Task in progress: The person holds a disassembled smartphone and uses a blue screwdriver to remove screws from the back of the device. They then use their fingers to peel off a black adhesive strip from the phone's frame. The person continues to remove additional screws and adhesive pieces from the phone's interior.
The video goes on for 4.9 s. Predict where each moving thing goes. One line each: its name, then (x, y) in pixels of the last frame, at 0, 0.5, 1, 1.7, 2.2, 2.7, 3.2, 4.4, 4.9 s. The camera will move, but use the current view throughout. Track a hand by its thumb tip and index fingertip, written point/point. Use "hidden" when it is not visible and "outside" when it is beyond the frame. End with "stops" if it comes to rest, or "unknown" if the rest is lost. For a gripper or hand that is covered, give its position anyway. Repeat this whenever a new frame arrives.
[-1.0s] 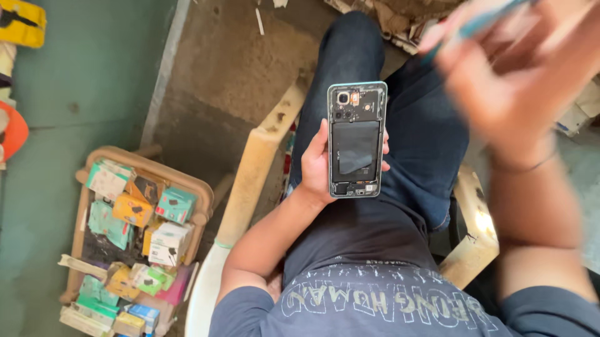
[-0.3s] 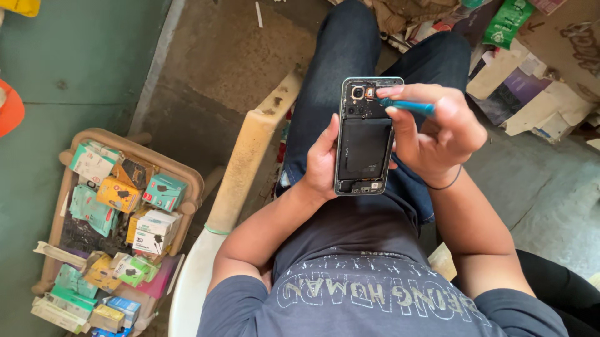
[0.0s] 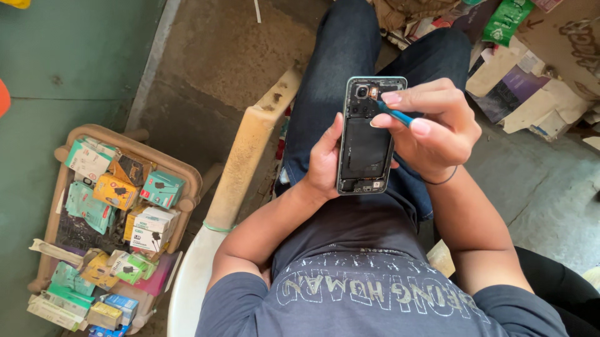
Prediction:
disassembled smartphone body: (370, 136) (368, 136) (377, 140) (381, 143) (383, 144) (385, 145) (384, 145) (386, 147) (389, 150)
teal-edged phone midframe: (370, 136) (368, 136) (377, 140) (381, 143) (383, 144) (385, 145) (384, 145) (386, 147) (389, 150)
blue screwdriver: (397, 115) (389, 109) (401, 100) (413, 105) (418, 103) (420, 103) (428, 107) (432, 111) (436, 117)
left hand: (335, 114)/(383, 118) (336, 113)/(385, 124) (345, 114)/(393, 122) (350, 116)/(399, 127) (352, 116)/(400, 132) (355, 118)/(405, 133) (355, 119)/(403, 136) (356, 121)/(404, 136) (357, 123)/(407, 141)
right hand: (371, 114)/(419, 121) (387, 103)/(408, 101) (392, 106)/(423, 87) (395, 107)/(437, 87) (401, 107)/(443, 93) (396, 112)/(454, 92) (398, 126)/(460, 102) (405, 128)/(461, 114) (403, 120)/(461, 114)

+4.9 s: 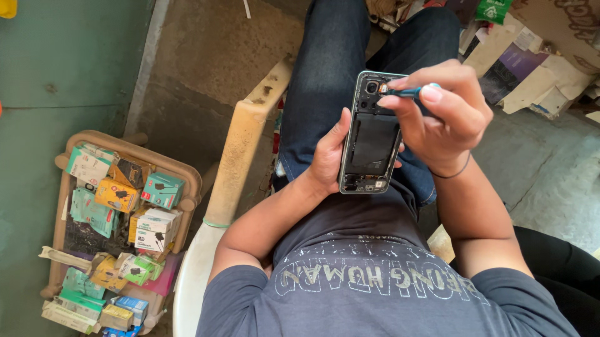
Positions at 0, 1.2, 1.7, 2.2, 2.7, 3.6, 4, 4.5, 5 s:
disassembled smartphone body: (374, 133) (372, 134) (374, 134) (376, 136) (379, 137) (374, 133) (404, 130) (440, 129) (435, 128)
teal-edged phone midframe: (374, 133) (372, 134) (374, 134) (376, 136) (381, 136) (401, 136) (443, 134) (517, 137) (494, 135)
blue screwdriver: (410, 92) (408, 91) (432, 90) (461, 59) (447, 67) (465, 53) (502, 46) hidden hidden
left hand: (341, 108)/(392, 122) (338, 109)/(392, 125) (338, 109)/(395, 118) (338, 114)/(396, 121) (343, 114)/(398, 120) (352, 108)/(406, 114) (375, 109)/(421, 118) (401, 109)/(444, 102) (402, 108)/(449, 102)
right hand: (380, 99)/(431, 86) (389, 97)/(438, 81) (414, 99)/(465, 84) (426, 80)/(440, 59) (414, 82)/(419, 80) (430, 76)/(432, 70) (471, 64)/(468, 66) (557, 57)/(539, 67) (538, 59)/(523, 72)

